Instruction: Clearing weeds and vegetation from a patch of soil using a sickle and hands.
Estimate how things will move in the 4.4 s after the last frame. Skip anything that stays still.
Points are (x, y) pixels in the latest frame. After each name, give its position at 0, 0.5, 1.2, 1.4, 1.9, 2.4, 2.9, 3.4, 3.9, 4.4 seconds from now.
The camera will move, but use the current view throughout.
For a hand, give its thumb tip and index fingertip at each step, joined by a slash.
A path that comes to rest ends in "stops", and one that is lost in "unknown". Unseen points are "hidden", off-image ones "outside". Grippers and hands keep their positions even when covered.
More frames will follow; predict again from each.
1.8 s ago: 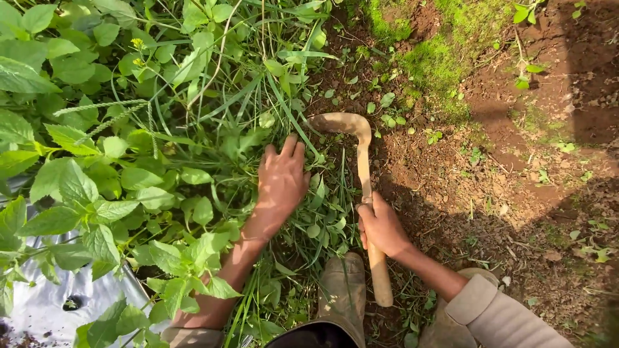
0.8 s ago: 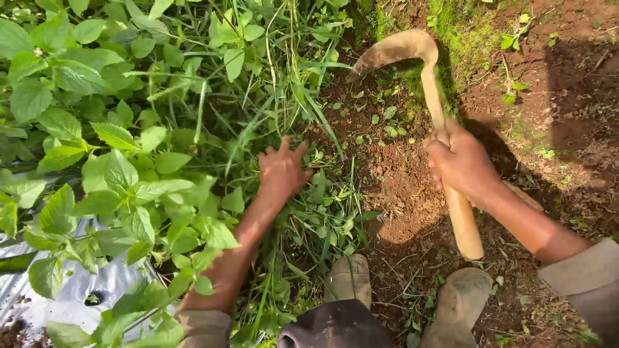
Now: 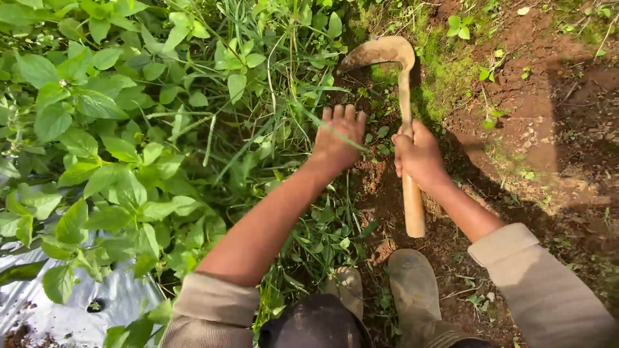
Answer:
sickle with wooden handle: (405, 111) (416, 113) (366, 178) (383, 155) (393, 163) (386, 150) (402, 131) (384, 156) (386, 161) (379, 167)
left hand: (352, 137)/(360, 117) (312, 108)/(312, 95) (300, 110)/(302, 102) (302, 127)/(302, 119) (318, 148)/(316, 141) (310, 142)/(307, 140) (309, 138)/(305, 140) (310, 134)/(304, 140) (302, 132)/(296, 141) (297, 164)/(284, 169)
right hand: (399, 139)/(397, 139) (398, 140)/(398, 141) (375, 202)/(369, 200) (382, 180)/(379, 183) (385, 183)/(382, 184) (382, 165)/(377, 170) (385, 159)/(380, 162) (381, 177)/(377, 179) (386, 182)/(382, 184) (380, 188)/(377, 191)

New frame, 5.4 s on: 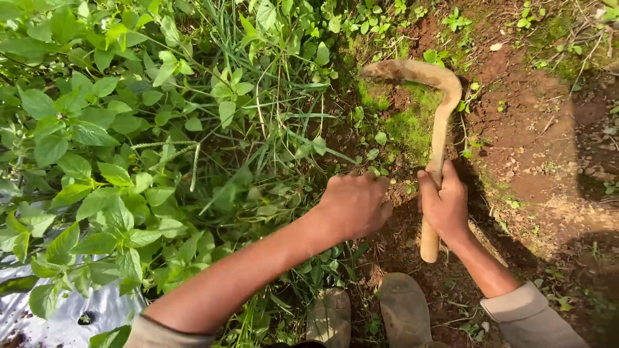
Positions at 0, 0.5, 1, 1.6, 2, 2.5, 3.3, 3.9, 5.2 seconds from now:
sickle with wooden handle: (438, 145) (427, 149) (391, 111) (398, 103) (374, 124) (380, 111) (389, 109) (374, 127) (371, 121)
left hand: (383, 208)/(374, 193) (342, 110)/(350, 92) (305, 107)/(305, 88) (304, 101)/(303, 106) (304, 106)/(302, 113) (306, 111)/(304, 116) (301, 112)/(299, 116) (299, 111)/(297, 116) (299, 117)/(298, 120)
right hand: (421, 175)/(420, 182) (416, 176)/(415, 180) (386, 132)/(385, 137) (383, 133)/(380, 136) (375, 144)/(373, 143) (375, 139)/(373, 143) (378, 139)/(375, 143) (372, 147)/(373, 150) (367, 144)/(365, 149)

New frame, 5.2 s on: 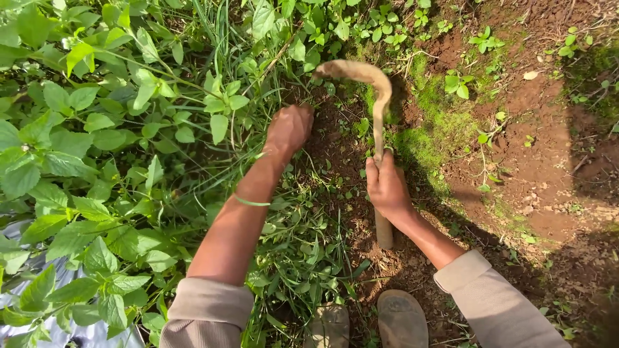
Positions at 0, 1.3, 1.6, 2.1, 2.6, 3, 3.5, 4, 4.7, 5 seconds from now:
sickle with wooden handle: (378, 137) (392, 170) (394, 178) (383, 161) (370, 139) (373, 139) (403, 107) (372, 135) (371, 139) (385, 130)
left hand: (299, 123)/(298, 125) (297, 168)/(286, 174) (281, 205)/(270, 207) (291, 222)/(297, 202) (320, 128)/(326, 102) (308, 116)/(302, 94) (303, 115)/(300, 113) (310, 116)/(305, 121) (305, 110)/(303, 122) (305, 113)/(303, 124)
right hand: (372, 162)/(369, 166) (382, 189)/(381, 185) (382, 201)/(380, 197) (372, 182)/(368, 180) (359, 159)/(356, 157) (362, 163)/(360, 161) (374, 147)/(369, 146) (363, 162)/(358, 165) (369, 164)/(363, 165) (369, 163)/(364, 165)

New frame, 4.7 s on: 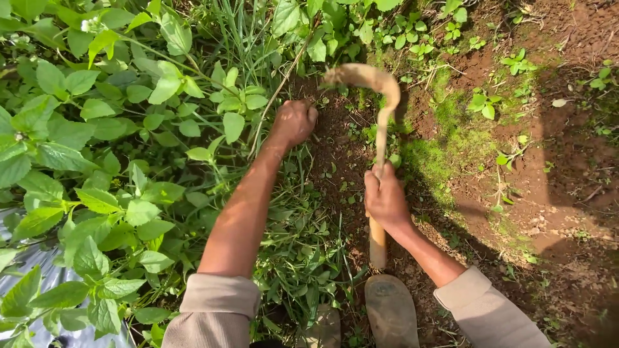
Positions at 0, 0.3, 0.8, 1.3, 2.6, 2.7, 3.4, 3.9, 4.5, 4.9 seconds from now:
sickle with wooden handle: (381, 147) (396, 138) (366, 143) (366, 154) (378, 135) (352, 152) (346, 161) (348, 167) (357, 147) (360, 140)
left hand: (312, 110)/(309, 121) (312, 113)/(308, 124) (304, 144)/(296, 147) (320, 137)/(310, 106) (276, 130)/(274, 130) (277, 129)/(274, 131) (277, 132)/(275, 134) (274, 152)/(273, 152) (332, 158)/(330, 147) (286, 117)/(276, 99)
right hand: (377, 171)/(371, 172) (377, 171)/(371, 172) (355, 167)/(351, 173) (358, 172)/(354, 176) (355, 166)/(352, 169) (347, 171)/(345, 176) (346, 174)/(343, 178) (341, 188)/(337, 189) (353, 169)/(349, 172) (353, 161)/(353, 165)

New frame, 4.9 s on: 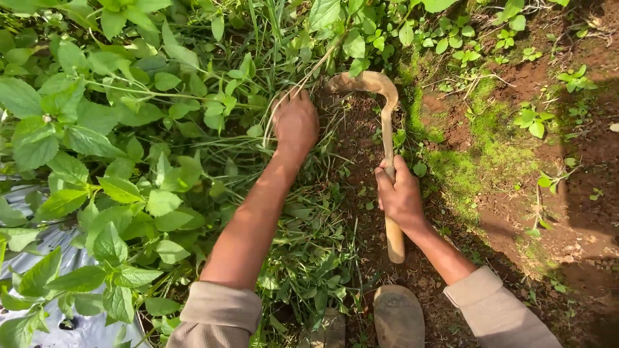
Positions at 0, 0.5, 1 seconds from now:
sickle with wooden handle: (388, 148) (381, 133) (372, 131)
left hand: (312, 117)/(304, 98) (310, 109)/(303, 105) (310, 101)/(306, 121)
right hand: (379, 169)/(379, 172) (376, 156)/(375, 154) (366, 152)/(370, 154)

